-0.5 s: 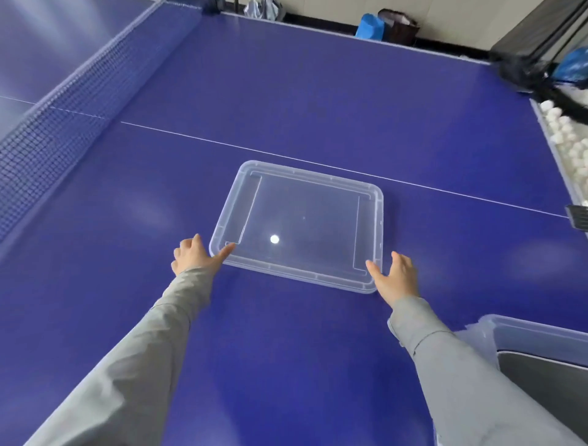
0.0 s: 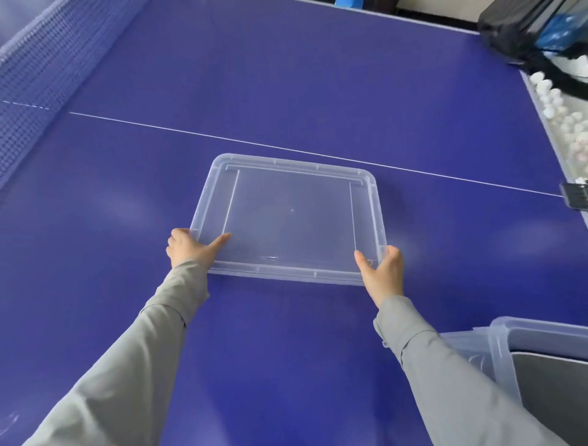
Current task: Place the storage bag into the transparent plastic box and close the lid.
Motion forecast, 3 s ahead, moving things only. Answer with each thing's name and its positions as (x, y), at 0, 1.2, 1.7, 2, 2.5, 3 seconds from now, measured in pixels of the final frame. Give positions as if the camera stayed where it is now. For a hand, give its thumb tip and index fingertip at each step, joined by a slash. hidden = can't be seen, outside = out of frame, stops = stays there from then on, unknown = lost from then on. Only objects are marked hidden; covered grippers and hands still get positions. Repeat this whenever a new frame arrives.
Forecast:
transparent plastic lid: (290, 217) outside outside outside stops
left hand: (228, 235)/(191, 235) outside outside outside/(434, 439) outside outside
right hand: (358, 253)/(383, 250) outside outside outside outside outside

